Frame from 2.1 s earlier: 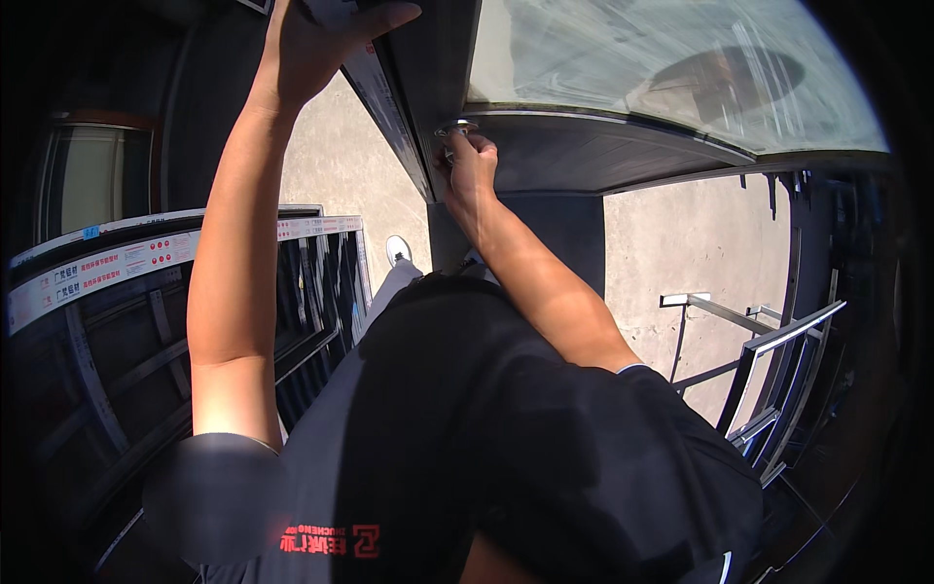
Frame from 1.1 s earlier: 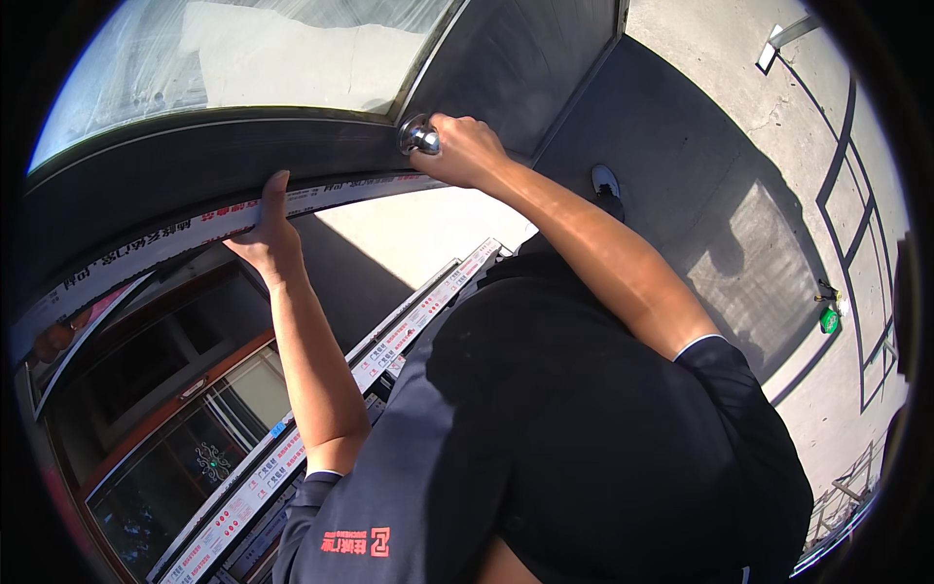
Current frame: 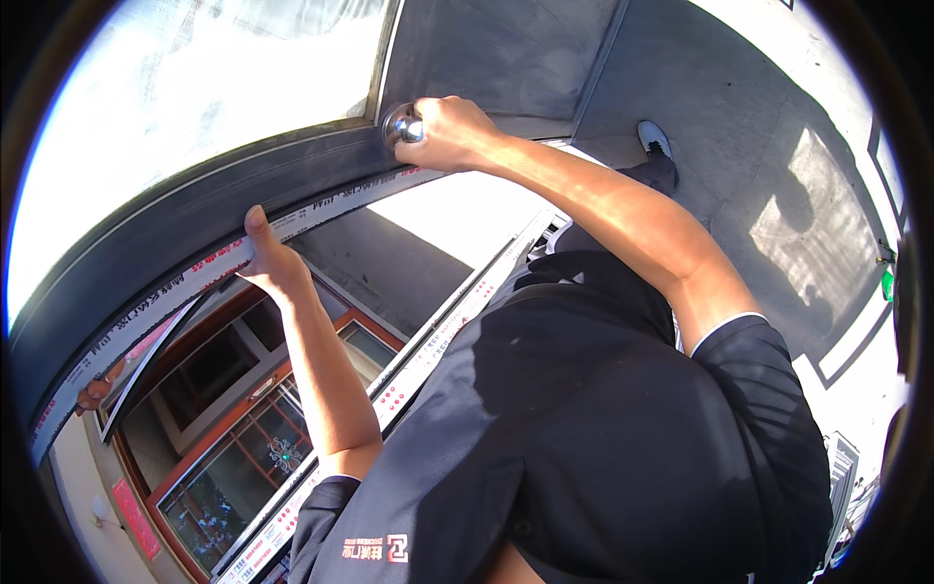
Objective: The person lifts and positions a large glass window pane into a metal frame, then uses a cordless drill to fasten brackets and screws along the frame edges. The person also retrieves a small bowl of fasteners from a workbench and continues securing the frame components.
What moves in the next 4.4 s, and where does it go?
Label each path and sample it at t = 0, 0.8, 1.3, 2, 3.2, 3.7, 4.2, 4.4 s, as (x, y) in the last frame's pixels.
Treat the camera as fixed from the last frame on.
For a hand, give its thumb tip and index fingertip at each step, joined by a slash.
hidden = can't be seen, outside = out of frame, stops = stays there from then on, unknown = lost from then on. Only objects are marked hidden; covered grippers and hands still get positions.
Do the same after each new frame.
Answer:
gray metal door with glass pane: (321, 80) (322, 81) (313, 72) hidden hidden hidden outside outside
metal door frame with printed tape: (204, 270) (198, 270) (206, 266) (47, 301) (62, 292) (58, 294) (162, 239) (207, 217)
left hand: (252, 206)/(231, 207) (248, 202)/(220, 202) (253, 195)/(222, 197) (292, 160)/(250, 196) (307, 160)/(256, 183) (298, 156)/(255, 191) (295, 164)/(239, 192) (287, 165)/(232, 198)
right hand: (406, 149)/(425, 136) (404, 150)/(424, 135) (405, 148)/(425, 133) (416, 125)/(433, 115) (410, 141)/(435, 130) (419, 134)/(439, 121) (428, 132)/(444, 116) (426, 129)/(447, 120)

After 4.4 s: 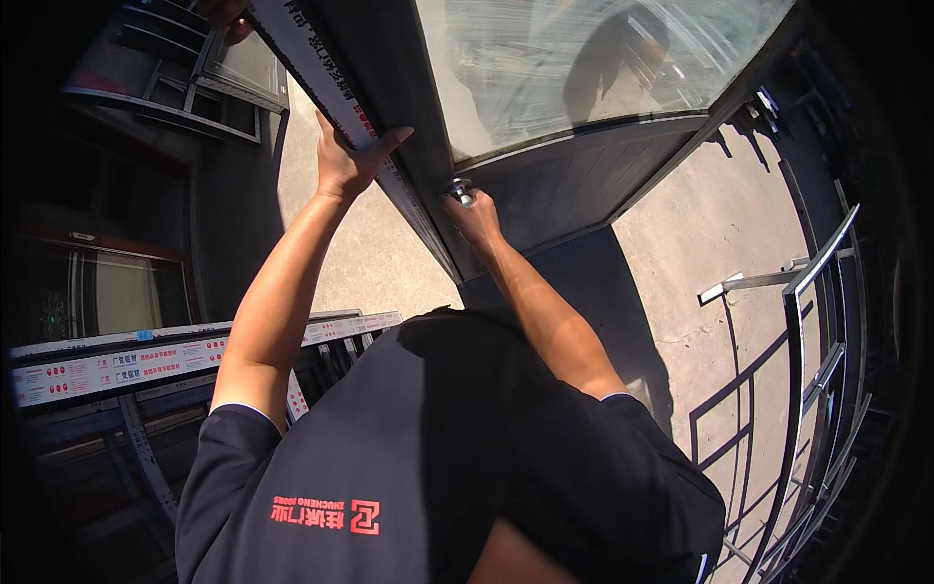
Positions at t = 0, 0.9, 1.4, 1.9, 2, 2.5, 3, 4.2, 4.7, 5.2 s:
gray metal door with glass pane: (569, 102) (556, 145) (543, 148) (520, 143) (512, 143) (516, 145) (514, 145) (514, 126) outside outside
metal door frame with printed tape: (328, 80) (356, 124) (329, 103) (323, 102) (322, 103) (323, 104) (320, 96) (318, 84) outside hidden
left hand: (407, 135)/(348, 96) (408, 130)/(372, 97) (408, 136)/(376, 102) (393, 124)/(377, 102) (394, 124)/(377, 101) (398, 128)/(376, 101) (392, 120)/(367, 94) (402, 121)/(371, 84) (394, 129)/(353, 96) (389, 130)/(353, 96)
right hand: (445, 201)/(456, 208) (446, 200)/(455, 203) (443, 200)/(451, 203) (439, 198)/(450, 203) (438, 196)/(447, 202) (454, 184)/(455, 208) (452, 182)/(453, 203) (440, 194)/(453, 195) stops

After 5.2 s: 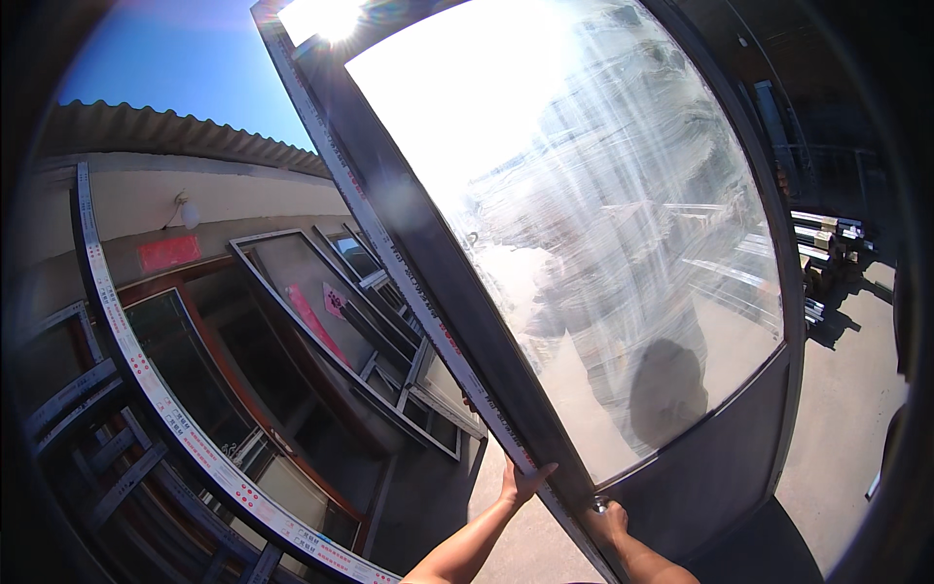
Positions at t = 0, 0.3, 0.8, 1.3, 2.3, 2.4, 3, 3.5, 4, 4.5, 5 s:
gray metal door with glass pane: (606, 263) (604, 275) (608, 446) (582, 453) (614, 451) (624, 452) (635, 428) (618, 258) (609, 255) stops
metal door frame with printed tape: (409, 292) (404, 296) (492, 442) (497, 435) (498, 425) (495, 420) (484, 414) (437, 290) (431, 316) (422, 308) (422, 313)
left hand: (554, 466)/(531, 442) (551, 468)/(529, 445) (540, 460)/(529, 444) (537, 448)/(516, 426) (537, 443)/(514, 419) (537, 441)/(514, 419) (530, 440)/(516, 424) (559, 458)/(525, 441) (553, 461)/(525, 437) stops
right hand: (589, 509)/(599, 513) (588, 511)/(598, 513) (582, 513)/(593, 511) (580, 516)/(598, 503) (573, 505)/(593, 493) (573, 503)/(593, 495) (572, 502)/(593, 494) (591, 511)/(600, 510) (585, 513)/(598, 514) stops

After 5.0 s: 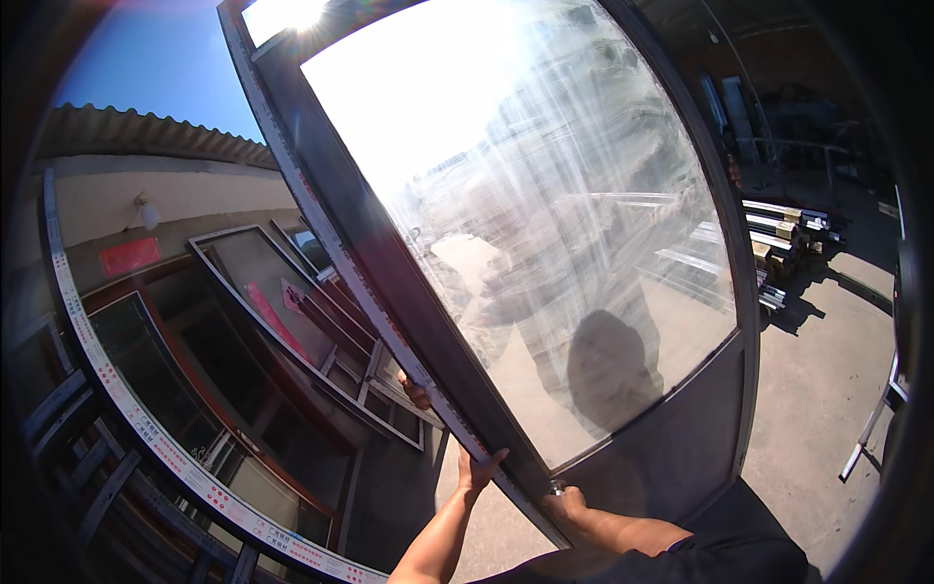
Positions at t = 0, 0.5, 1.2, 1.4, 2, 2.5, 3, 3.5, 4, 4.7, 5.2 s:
gray metal door with glass pane: (555, 248) (629, 377) (636, 398) (636, 404) (631, 424) (614, 426) (615, 422) (619, 423) (619, 417) (579, 259) (549, 235)
metal door frame with printed tape: (372, 307) (462, 420) (487, 450) (492, 459) (478, 431) (466, 424) (465, 426) (464, 426) (463, 432) (380, 313) (370, 291)
left hand: (506, 453)/(480, 427) (511, 448)/(481, 431) (507, 441)/(474, 418) (507, 439)/(474, 415) (506, 435)/(488, 415) (504, 434)/(482, 415) (505, 437)/(488, 418) (503, 437)/(483, 423) (501, 438)/(483, 424) (512, 456)/(470, 434) (512, 454)/(481, 431)

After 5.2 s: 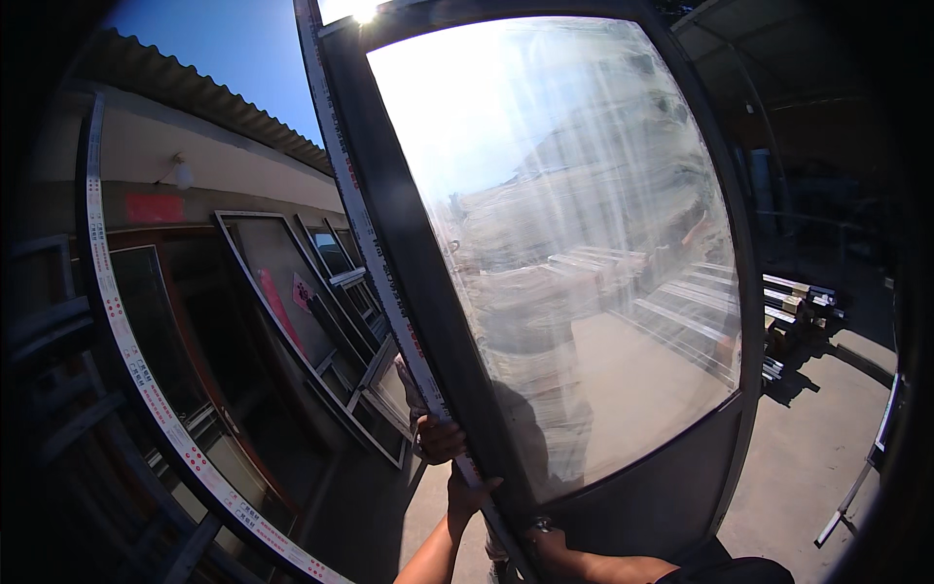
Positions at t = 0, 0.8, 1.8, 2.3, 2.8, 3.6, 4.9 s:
gray metal door with glass pane: (569, 277) (593, 352) (551, 485) (559, 495) (560, 492) (557, 478) (559, 432)
metal door frame with printed tape: (391, 299) (410, 362) (452, 450) (456, 451) (456, 452) (454, 451) (427, 418)
right hand: (526, 534)/(529, 536) (524, 533)/(529, 541) (531, 515)/(525, 520) (536, 520)/(533, 527) (531, 521)/(529, 529) (529, 531)/(539, 530) (522, 530)/(531, 533)

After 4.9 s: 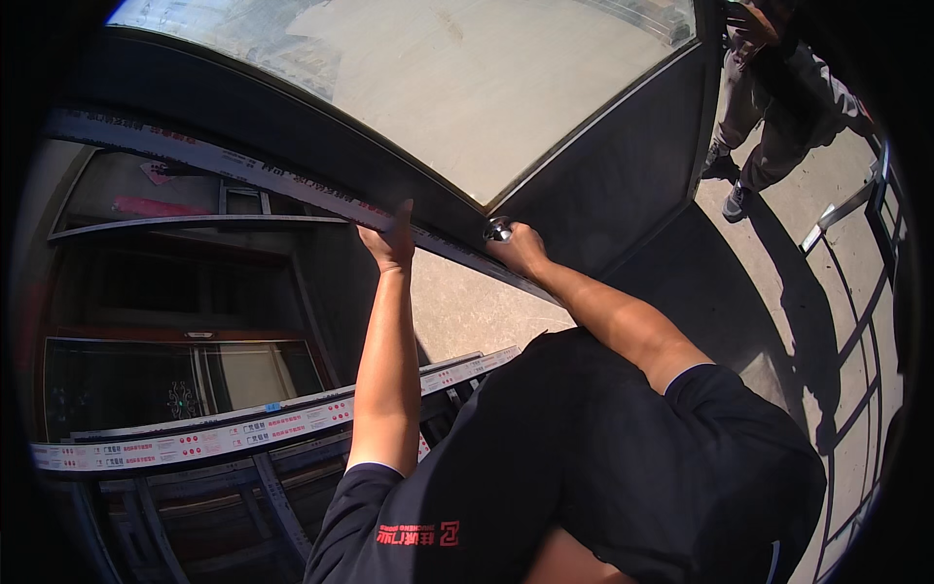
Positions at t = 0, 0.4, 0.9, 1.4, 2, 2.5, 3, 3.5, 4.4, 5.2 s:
gray metal door with glass pane: (474, 109) (533, 167) (531, 166) (550, 168) (660, 111) (831, 243) (846, 300) (803, 294) (782, 322) (798, 351)
metal door frame with printed tape: (299, 187) (338, 196) (342, 198) (337, 172) (433, 234) (466, 275) (444, 250) (437, 260) (417, 278) (436, 291)
left hand: (413, 199)/(375, 187) (414, 196)/(367, 179) (404, 196)/(370, 182) (391, 197)/(378, 188) (421, 187)/(392, 181) (426, 197)/(399, 193) (421, 209)/(411, 206) (424, 235)/(392, 222) (419, 280)/(410, 273) (444, 303)/(428, 316)
right hand: (489, 245)/(501, 242) (488, 240)/(502, 245) (495, 230)/(509, 246) (526, 250)/(533, 269) (601, 321)/(612, 320) (740, 380)/(738, 376) (804, 381)/(803, 371) (821, 376)/(822, 368) (830, 436)/(829, 428) (820, 456)/(819, 445)

